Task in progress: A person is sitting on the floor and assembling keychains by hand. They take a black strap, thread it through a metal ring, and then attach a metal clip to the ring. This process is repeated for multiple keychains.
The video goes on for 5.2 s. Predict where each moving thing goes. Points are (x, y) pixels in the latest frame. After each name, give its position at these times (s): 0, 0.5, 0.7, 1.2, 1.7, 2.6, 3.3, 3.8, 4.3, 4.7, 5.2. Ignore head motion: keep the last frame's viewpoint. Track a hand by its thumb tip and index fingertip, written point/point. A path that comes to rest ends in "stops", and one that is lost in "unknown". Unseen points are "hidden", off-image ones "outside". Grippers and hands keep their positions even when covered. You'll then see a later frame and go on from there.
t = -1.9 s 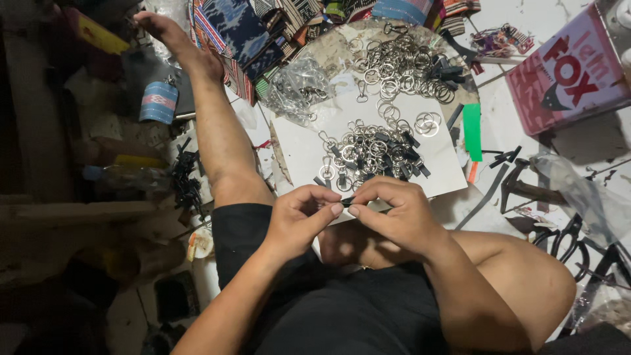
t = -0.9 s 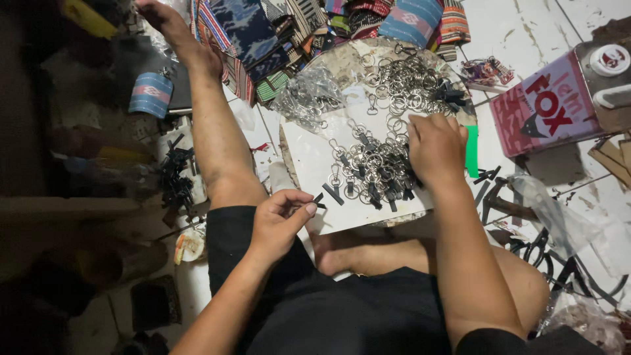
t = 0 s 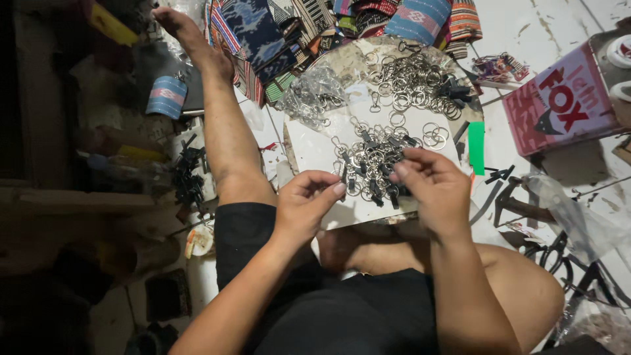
black strap with metal clip: (344, 183) (375, 178) (381, 179) (374, 176) (372, 180) (376, 191) (381, 195) (381, 197) (386, 195) (376, 193) (380, 188)
silver key ring: (393, 170) (391, 177) (391, 178) (380, 189) (374, 190) (372, 204) (375, 206) (379, 208) (380, 199) (371, 188) (374, 189)
left hand: (342, 187)/(334, 177) (369, 181)/(363, 170) (375, 184)/(369, 174) (367, 180)/(362, 172) (368, 188)/(362, 179) (369, 200)/(362, 189) (377, 204)/(369, 192) (372, 203)/(369, 190) (384, 221)/(355, 164) (366, 189)/(359, 166) (366, 188)/(353, 159)
right hand: (400, 168)/(406, 155) (397, 177)/(403, 170) (401, 179)/(408, 174) (383, 193)/(391, 192) (379, 199)/(381, 200) (382, 201)/(384, 182) (384, 199)/(385, 192) (385, 203)/(386, 183) (387, 197)/(385, 197) (383, 200)/(382, 201) (384, 193)/(383, 195)

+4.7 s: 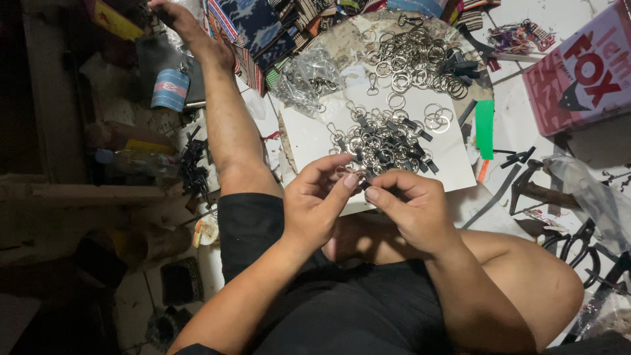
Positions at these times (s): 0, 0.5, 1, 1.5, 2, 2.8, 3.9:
black strap with metal clip: (364, 183) (368, 179) (364, 182) (365, 182) (362, 181) (364, 147) hidden
left hand: (352, 180)/(346, 156) (353, 179)/(339, 149) (352, 178)/(347, 149) (346, 161)/(350, 142) (353, 177)/(350, 145) (373, 153)/(363, 127) (323, 181)/(319, 168)
right hand: (371, 191)/(371, 192) (372, 184)/(372, 186) (367, 187)/(368, 190) (370, 185)/(370, 191) (362, 185)/(365, 192) (445, 140)/(446, 145) (393, 157)/(394, 154)

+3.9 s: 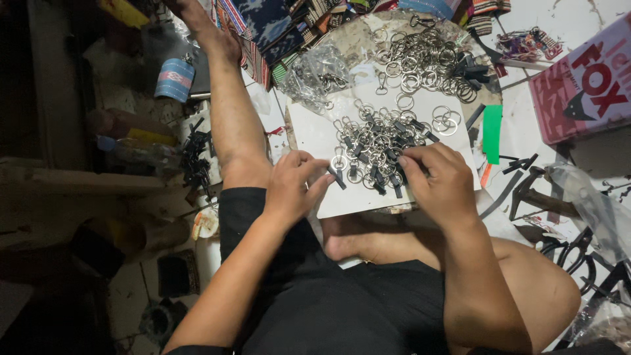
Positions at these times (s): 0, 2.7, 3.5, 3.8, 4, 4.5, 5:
black strap: (336, 178) hidden (449, 126) (440, 125) (423, 130) (403, 138) (385, 148)
silver swivel clip: hidden hidden hidden hidden (321, 108) (333, 117) (366, 148)
right hand: (403, 158)/(404, 154) (395, 151)/(394, 150) (454, 132)/(464, 119) (445, 133)/(452, 122) (431, 141)/(439, 128) (410, 147)/(416, 134) (395, 156)/(398, 143)

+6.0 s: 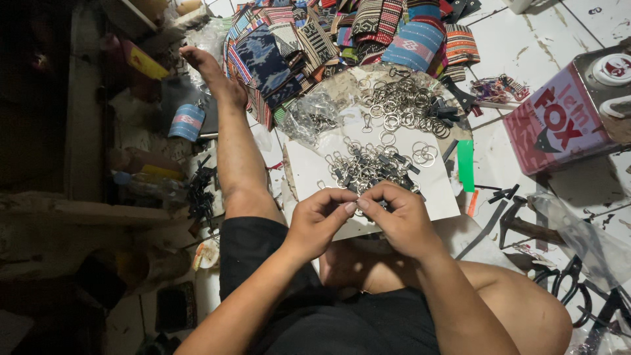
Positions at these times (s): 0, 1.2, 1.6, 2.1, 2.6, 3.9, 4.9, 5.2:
black strap: (357, 204) (359, 204) (357, 209) (357, 201) (360, 194) (365, 199) (330, 201) (313, 202)
silver swivel clip: (355, 209) (355, 210) (356, 214) (357, 209) (357, 206) (347, 198) (307, 203) (291, 206)
left hand: (351, 205)/(354, 196) (348, 197)/(357, 190) (353, 206)/(356, 199) (350, 204)/(348, 199) (351, 197)/(347, 192) (357, 204)/(354, 190) (322, 204)/(318, 194) (304, 205)/(302, 196)
right hand: (361, 201)/(359, 201) (368, 207)/(368, 195) (358, 213)/(360, 202) (364, 205)/(362, 193) (361, 204)/(367, 201) (368, 206)/(372, 204) (406, 172)/(410, 168) (416, 137)/(422, 127)

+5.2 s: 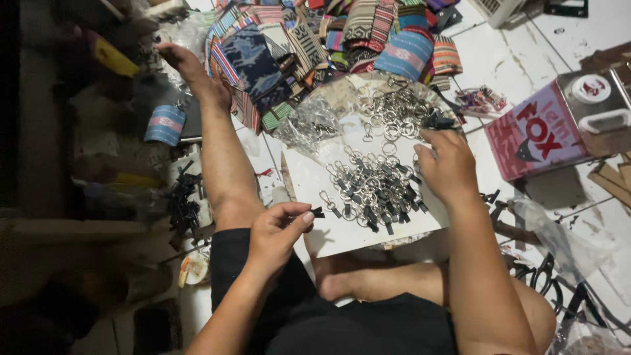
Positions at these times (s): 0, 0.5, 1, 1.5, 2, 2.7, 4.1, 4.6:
black strap: (317, 212) (300, 213) (319, 203) (338, 184) (370, 183) (376, 190) (380, 196) (385, 196)
silver swivel clip: (295, 217) (278, 220) (295, 210) hidden hidden (353, 191) hidden hidden
silver key ring: hidden hidden (432, 157) (442, 166) (401, 189) (390, 193) (386, 203) (377, 206)
left hand: (310, 216)/(305, 206) (292, 216)/(289, 206) (311, 207)/(307, 197) (330, 188)/(327, 181) (366, 188)/(359, 176) (368, 191)/(361, 178) (377, 205)/(372, 196) (373, 205)/(363, 197)
right hand: (417, 146)/(423, 136) (416, 131)/(418, 128) (439, 157)/(443, 145) (446, 168)/(452, 155) (410, 185)/(414, 177) (397, 193)/(399, 177) (386, 210)/(387, 208) (400, 206)/(405, 196)

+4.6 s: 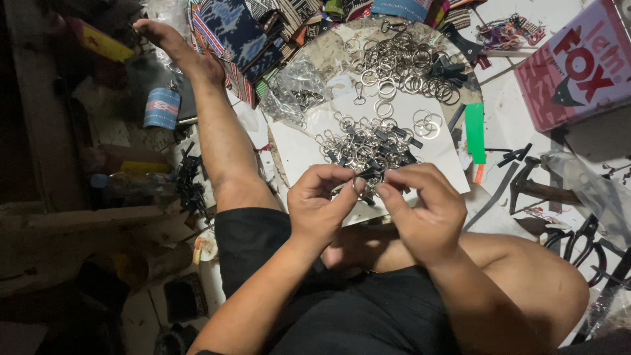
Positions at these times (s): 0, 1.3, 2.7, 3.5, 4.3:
black strap: (368, 174) (374, 186) (374, 189) (369, 186) (356, 194)
silver swivel clip: hidden hidden hidden (351, 177) (336, 181)
silver key ring: (359, 185) (366, 199) (367, 200) (362, 185) (347, 189)
left hand: (358, 183)/(348, 174) (368, 197)/(356, 186) (367, 196)/(362, 182) (364, 198)/(352, 174) (346, 185)/(342, 181)
right hand: (381, 185)/(387, 173) (379, 191)/(387, 181) (381, 191)/(391, 175) (376, 193)/(375, 192) (359, 197)/(360, 203)

